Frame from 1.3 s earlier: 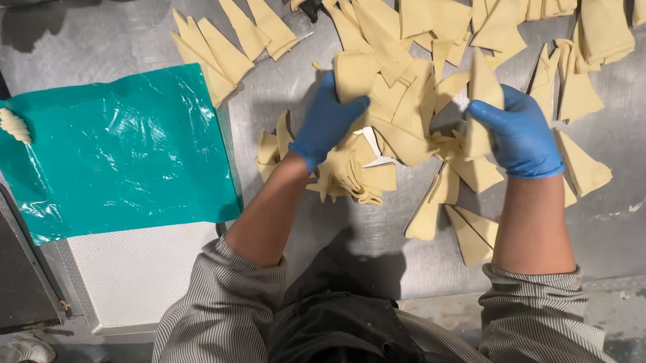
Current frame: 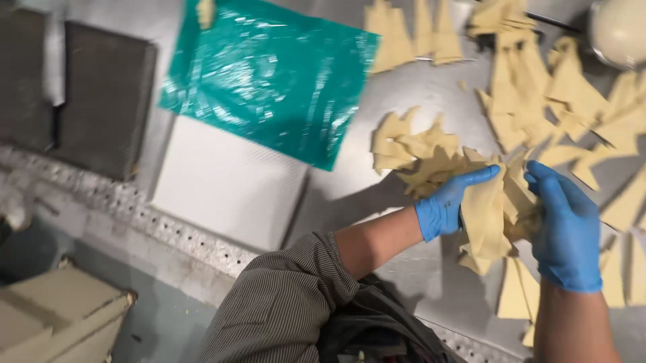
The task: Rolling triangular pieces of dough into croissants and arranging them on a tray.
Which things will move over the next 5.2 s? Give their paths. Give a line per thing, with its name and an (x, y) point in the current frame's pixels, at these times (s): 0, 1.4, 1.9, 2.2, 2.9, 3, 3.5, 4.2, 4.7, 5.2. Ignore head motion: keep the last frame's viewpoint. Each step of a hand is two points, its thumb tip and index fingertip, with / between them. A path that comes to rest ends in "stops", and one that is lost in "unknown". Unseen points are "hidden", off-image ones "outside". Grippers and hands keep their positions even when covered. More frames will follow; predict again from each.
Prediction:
bunch of dough scraps: (495, 214) (204, 113) outside outside outside outside outside outside hidden hidden
bunch of dough scraps: (414, 151) (414, 151) (414, 151) (414, 151) (454, 185) (449, 183) (429, 198) (240, 127) outside (195, 32)
croissant dough triangle: hidden hidden hidden hidden hidden hidden hidden hidden (329, 129) (334, 115)
narrow dough scrap: hidden (382, 224) (382, 224) (382, 224) (382, 224) (382, 224) (382, 224) (382, 224) (382, 224) (401, 224)
left hand: (493, 171)/(503, 182) (127, 108)/(162, 84) outside (222, 6)/outside (438, 166)/(425, 157) (446, 166)/(434, 165) (427, 175)/(427, 168) (222, 120)/(252, 101) outside (325, 128)/(330, 103)
right hand: (544, 183)/(531, 171) (289, 121)/(266, 119) (418, 257)/(401, 248) (428, 298)/(424, 289) (469, 193)/(499, 189) (459, 185)/(485, 183) (434, 188)/(444, 185) (335, 211)/(340, 185) (425, 294)/(431, 290) (413, 232)/(432, 227)

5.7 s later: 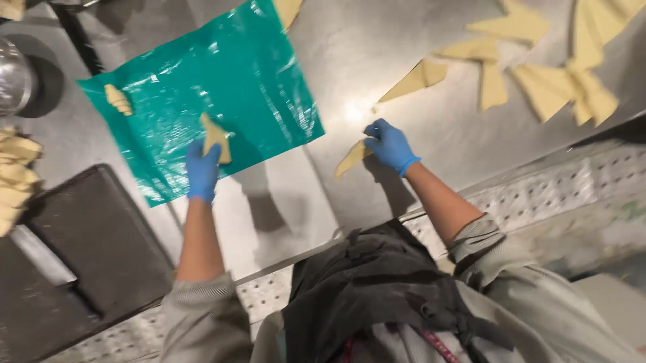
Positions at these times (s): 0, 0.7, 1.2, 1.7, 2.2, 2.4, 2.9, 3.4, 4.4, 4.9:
croissant dough triangle: (215, 140) (278, 225) (368, 163) (369, 162) (334, 182) (332, 190) (345, 179) (385, 148) (377, 165) (375, 168)
narrow dough scrap: (353, 156) (387, 68) (393, 73) (399, 79) (405, 84) (404, 86) hidden hidden hidden hidden
creased dough offcut: (415, 80) (415, 80) (415, 80) (415, 80) (415, 80) (401, 110) hidden hidden hidden hidden
left hand: (218, 148)/(214, 147) (274, 231)/(269, 225) (371, 183)/(370, 168) (374, 179)/(371, 169) (331, 194)/(332, 185) (330, 200)/(329, 187) (344, 189)/(342, 175) (370, 203)/(362, 203) (388, 203)/(382, 193) (385, 211)/(382, 194)
right hand: (366, 142)/(370, 133) (386, 42)/(385, 44) (386, 205)/(374, 178) (390, 173)/(377, 167) (426, 68)/(422, 75) (409, 86)/(422, 79) unknown

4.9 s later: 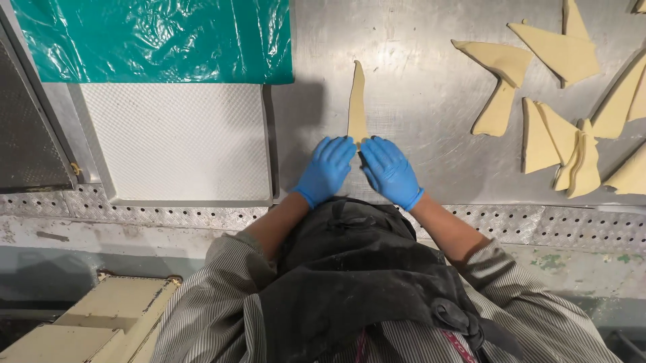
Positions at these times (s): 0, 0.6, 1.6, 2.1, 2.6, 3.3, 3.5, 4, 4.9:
croissant dough triangle: (357, 116) (359, 104) (364, 133) (386, 150) (383, 156) (350, 150) (316, 141) (152, 40) outside
left hand: (350, 164)/(353, 146) (349, 158)/(354, 130) (341, 138)/(348, 130) (336, 161)/(346, 146) (322, 154)/(330, 137) (313, 154)/(321, 143) (293, 139)/(302, 129) (149, 84)/(148, 69) (276, 115)/(256, 93)
right hand: (363, 166)/(360, 145) (359, 160)/(360, 130) (377, 130)/(359, 113) (405, 152)/(384, 123) (396, 157)/(376, 126) (362, 153)/(345, 125) (327, 143)/(311, 118) (163, 44)/(166, 28) outside

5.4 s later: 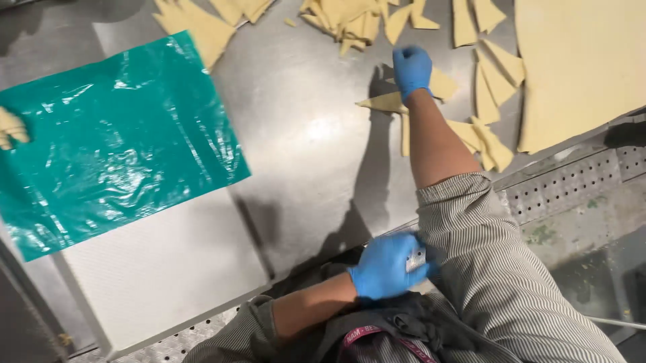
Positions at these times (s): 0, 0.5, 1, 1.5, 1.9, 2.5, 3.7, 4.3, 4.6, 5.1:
croissant dough triangle: (443, 86) (416, 89) (425, 87) (345, 174) (324, 192) (329, 210) (313, 185) (307, 184) (300, 173) (319, 210)
left hand: (439, 271)/(415, 258) (393, 246)/(386, 247) (363, 209)/(364, 206) (345, 186)/(348, 176) (322, 227)/(320, 212) (342, 240)/(334, 219) (328, 233)/(323, 212) (314, 216)/(299, 195) (298, 234)/(279, 217) (307, 223)/(307, 209)
right hand: (401, 46)/(403, 53) (424, 88)/(423, 83) (414, 100)/(427, 105) (352, 157)/(341, 157) (322, 167)/(312, 175) (316, 191)/(307, 195) (340, 235)/(330, 211) (325, 221)/(312, 198) (312, 207)/(302, 195) (327, 201)/(310, 196)

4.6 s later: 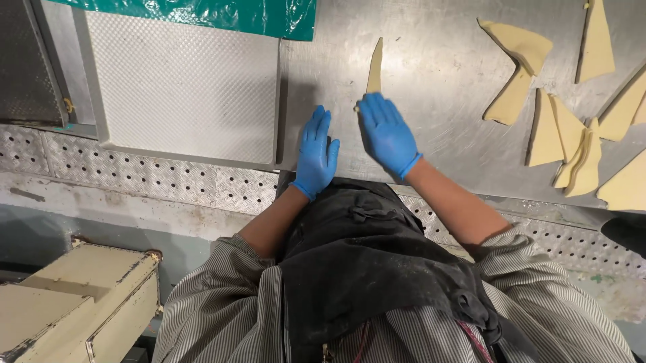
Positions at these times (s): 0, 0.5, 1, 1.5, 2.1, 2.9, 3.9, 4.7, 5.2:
croissant dough triangle: (373, 79) (377, 122) (385, 145) (382, 147) (372, 147) (295, 84) outside outside outside
croissant dough triangle: (520, 43) (520, 43) (520, 43) (520, 43) (520, 43) (520, 43) (520, 43) (534, 39) (403, 96)
left hand: (336, 141)/(327, 112) (358, 128)/(363, 116) (334, 149)/(344, 134) (344, 150)/(350, 134) (340, 147)/(348, 137) (286, 95)/(288, 71) outside (363, 68)/(351, 25) (395, 110)/(403, 90)
right hand: (363, 122)/(361, 103) (393, 115)/(375, 103) (404, 147)/(385, 121) (400, 153)/(381, 127) (383, 153)/(369, 126) (305, 91)/(299, 73) (395, 44)/(399, 25) (535, 37)/(548, 29) (412, 113)/(438, 62)

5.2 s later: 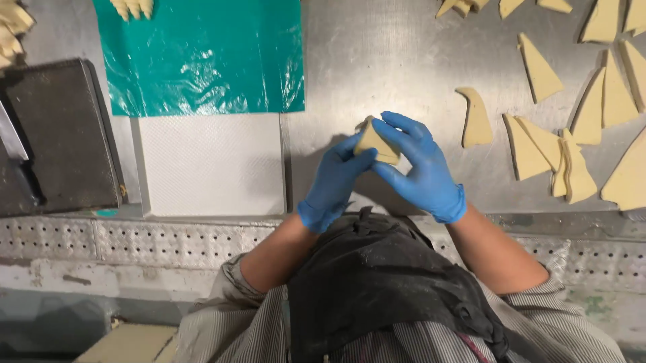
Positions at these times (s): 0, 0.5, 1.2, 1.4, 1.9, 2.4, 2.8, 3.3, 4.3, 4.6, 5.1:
croissant dough triangle: (376, 142) (358, 147) (364, 129) (359, 165) (360, 126) (359, 141) (357, 136) (355, 129) (371, 153) (368, 170) (354, 172)
flat dough triangle: hidden (384, 126) (444, 86) stops
left hand: (372, 153)/(378, 136) (343, 156)/(345, 143) (333, 164)/(330, 152) (329, 165)/(315, 149) (376, 198)/(381, 162) (356, 179)/(355, 169) (352, 184)/(357, 160) (346, 164)/(346, 138) (335, 171)/(344, 155) (323, 180)/(329, 164) (322, 181)/(327, 165)
right hand: (384, 154)/(394, 114) (406, 124)/(396, 125) (376, 116)/(362, 118) (360, 144)/(353, 140) (352, 85)/(349, 87) (367, 178)/(363, 163) (359, 190)/(360, 163) (359, 170)/(358, 144) (386, 149)/(372, 133) (385, 165)/(367, 147) (367, 176)/(348, 155)

